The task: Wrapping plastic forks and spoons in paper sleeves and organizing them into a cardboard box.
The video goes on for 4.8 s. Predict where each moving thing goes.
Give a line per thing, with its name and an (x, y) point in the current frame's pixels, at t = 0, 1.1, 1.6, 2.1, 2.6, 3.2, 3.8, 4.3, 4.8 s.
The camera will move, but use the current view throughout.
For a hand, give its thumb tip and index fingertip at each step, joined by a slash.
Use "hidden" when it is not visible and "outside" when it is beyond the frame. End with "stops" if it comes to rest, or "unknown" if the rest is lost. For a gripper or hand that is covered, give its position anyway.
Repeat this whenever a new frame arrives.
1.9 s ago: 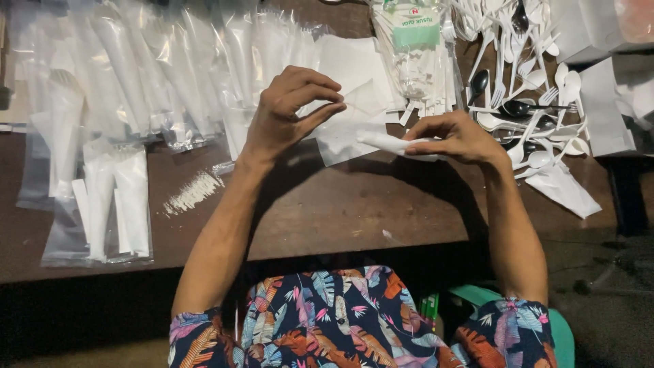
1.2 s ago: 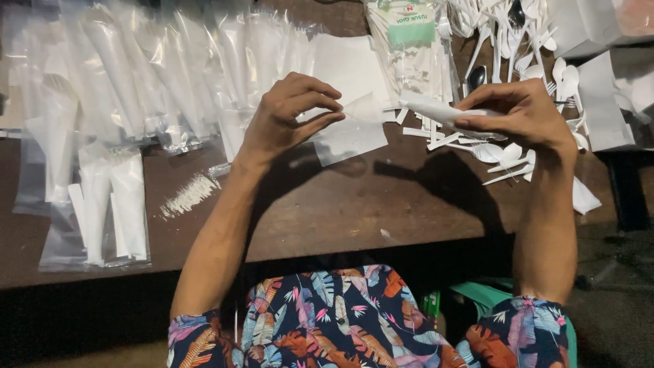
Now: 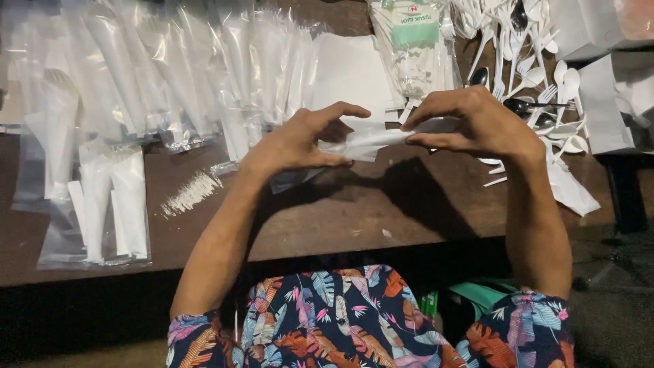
clear plastic sleeve: (319, 158) (336, 133) (345, 125) (337, 129) (335, 132) (329, 139) (351, 122) (354, 125) (350, 144)
napkin-wrapped cutlery: (368, 140) (357, 122) (356, 119) (346, 123) (341, 126) (336, 129) (351, 122) (354, 125) (352, 144)
left hand: (347, 165)/(365, 116) (358, 138)/(356, 120) (360, 136)/(353, 117) (358, 136)/(350, 114) (361, 140)/(354, 107) (358, 141)/(355, 102) (341, 130)/(337, 120) (340, 136)/(340, 117) (353, 146)/(349, 114)
right hand: (414, 146)/(406, 128) (395, 135)/(390, 90) (394, 110)/(400, 79) (374, 117)/(379, 92) (362, 126)/(361, 113) (362, 119)/(356, 113) (396, 88)/(403, 81) (395, 93)/(398, 93) (379, 98)/(387, 96)

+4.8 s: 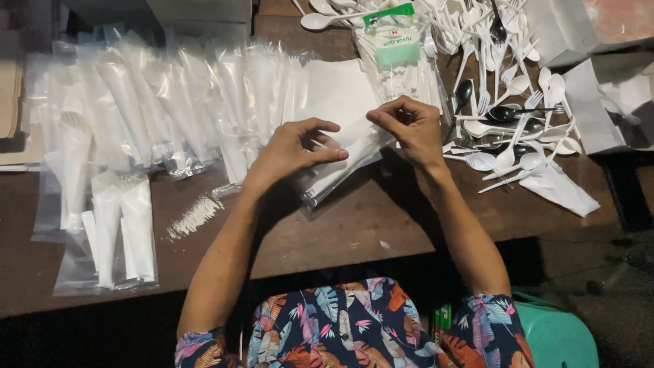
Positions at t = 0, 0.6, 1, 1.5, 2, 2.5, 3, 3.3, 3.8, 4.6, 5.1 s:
clear plastic sleeve: (342, 158) (345, 154) (344, 154) (347, 157) (344, 169) (346, 164) (349, 159) (348, 157) (356, 138) (284, 97) (295, 104)
napkin-wrapped cutlery: (344, 158) (347, 155) (345, 156) (349, 158) (347, 169) (349, 164) (353, 159) (350, 160) (360, 143) (286, 99) (297, 107)
paper-wrapped toothpick: hidden (427, 145) (448, 121) (423, 101) (375, 102) (355, 121) (337, 132) (334, 139) (337, 146) hidden hidden
left hand: (344, 160)/(340, 131) (347, 156)/(343, 144) (348, 155)/(344, 143) (348, 151)/(348, 146) (350, 157)/(350, 150) (351, 152)/(349, 136) (350, 146)/(349, 139) (349, 145)/(349, 137) (356, 164)/(358, 151) (301, 145)/(297, 169) (305, 116)/(288, 75)
right hand: (366, 114)/(373, 112) (417, 135)/(424, 133) (448, 114)/(445, 106) (443, 97)/(453, 75) (384, 102)/(385, 71) (370, 98)/(373, 94) (406, 76)/(367, 91) (365, 107)/(371, 81) (368, 101)/(381, 64) (274, 57)/(276, 37) (288, 86)/(284, 56)

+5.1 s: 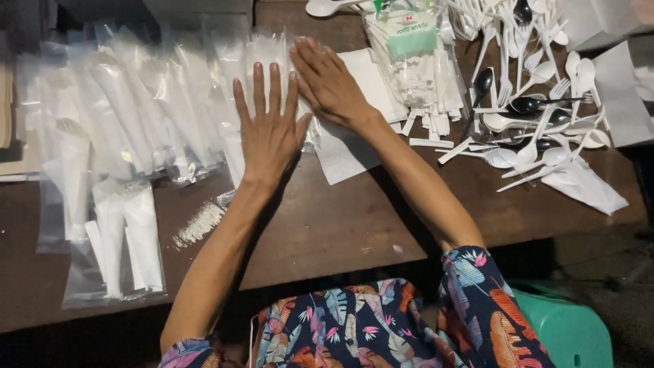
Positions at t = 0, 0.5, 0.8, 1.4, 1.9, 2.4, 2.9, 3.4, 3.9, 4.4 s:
white paper box: (627, 94) (627, 94) (627, 94) (627, 94) (627, 94) (627, 94) outside outside (638, 98) (638, 98)
left hand: (315, 115)/(295, 71) (317, 115)/(310, 70) (317, 120)/(292, 81) (317, 123)/(294, 84) (340, 132)/(325, 92) (339, 133)/(334, 101) (362, 156)/(362, 128) (359, 157)/(361, 133) stops
right hand: (295, 81)/(290, 48) (319, 91)/(316, 55) (355, 123)/(357, 89) (341, 137)/(343, 103) (378, 125)/(382, 102) (451, 99)/(465, 76) outside (652, 81)/outside (648, 21)/(636, 34) outside

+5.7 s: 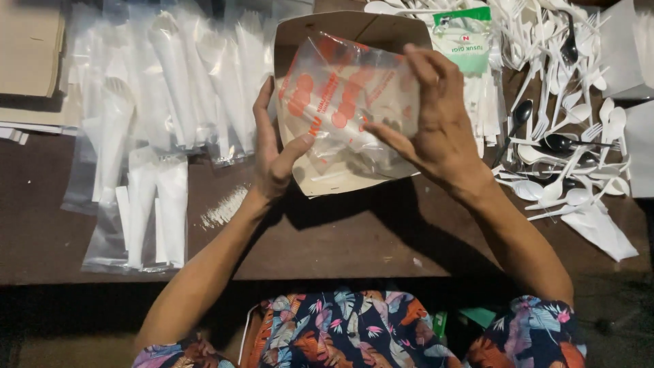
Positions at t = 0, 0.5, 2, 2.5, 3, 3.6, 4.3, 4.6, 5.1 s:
brown cardboard box: (353, 104) (374, 127) (373, 129) (377, 125) (368, 128) (377, 129) (381, 181) stops
red-printed plastic bag: (347, 97) (362, 117) hidden hidden hidden hidden hidden hidden hidden
empty clear plastic bag: hidden hidden (390, 126) (382, 131) (367, 137) (389, 141) (467, 155) (535, 146) (530, 152)
bagged cutlery set: (353, 138) (378, 166) (366, 146) (357, 145) (357, 147) (373, 143) (387, 186) (391, 198) (411, 157)
left hand: (304, 139)/(264, 78) (340, 162)/(297, 96) (332, 161)/(301, 102) (327, 159)/(293, 97) (322, 162)/(294, 99) (326, 162)/(299, 100) (346, 192)/(306, 131) (359, 185)/(408, 170) (372, 159)/(377, 152)
right hand: (371, 120)/(408, 46) (363, 132)/(367, 119) unknown

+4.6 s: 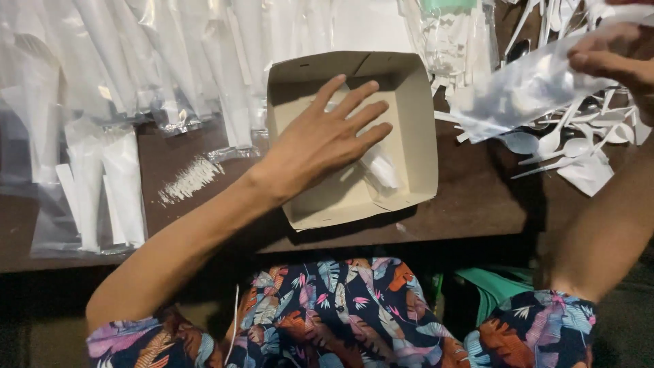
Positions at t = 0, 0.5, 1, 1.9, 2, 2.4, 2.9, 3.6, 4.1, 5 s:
brown cardboard box: (353, 140) (353, 140) (353, 140) (353, 140) (353, 140) (353, 140) (353, 140) (362, 137) (388, 147) (395, 150)
empty clear plastic bag: (531, 87) (520, 92) (506, 99) stops
bagged cutlery set: (370, 158) (388, 109) (364, 135) (355, 133) (354, 135) (348, 131) (320, 146) (308, 145) (336, 155) (337, 160)
left hand: (335, 147)/(387, 125) (344, 115)/(350, 106) (376, 178)/(359, 133) (365, 130)/(355, 96) (358, 128)/(350, 99) (355, 105)/(344, 79) (301, 72)/(272, 55) (285, 97)/(282, 67) (322, 112)/(315, 74) (280, 52)/(263, 40)
right hand: (572, 59)/(574, 55) (451, 159)/(453, 57) (391, 89)/(397, 71) (368, 102)/(372, 83) (367, 105)/(368, 85) (369, 118)/(364, 100) (331, 124)/(326, 116) (391, 104)/(428, 58) (452, 116)/(458, 89) (378, 76)/(381, 56)

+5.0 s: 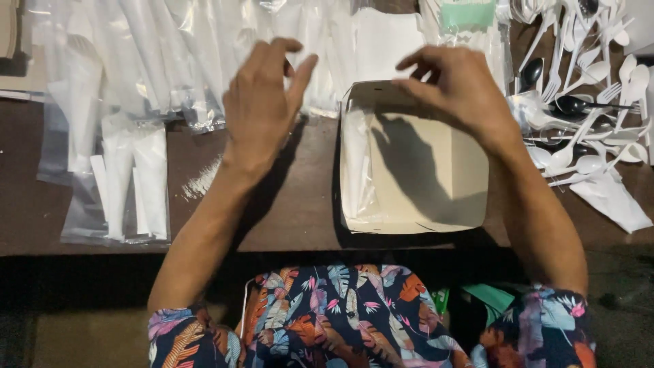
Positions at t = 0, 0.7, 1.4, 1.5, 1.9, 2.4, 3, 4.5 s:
bagged cutlery set: hidden (284, 52) (295, 35) (292, 35) (302, 46) (353, 112) (388, 158) (388, 164)
left hand: (310, 61)/(295, 50) (275, 16)/(262, 8) (286, 0)/outside outside (310, 18)/(299, 5) (373, 64)/(354, 35) (362, 145)/(347, 69) (380, 132)/(335, 77)
right hand: (400, 88)/(403, 70) (299, 1)/outside outside outside unknown

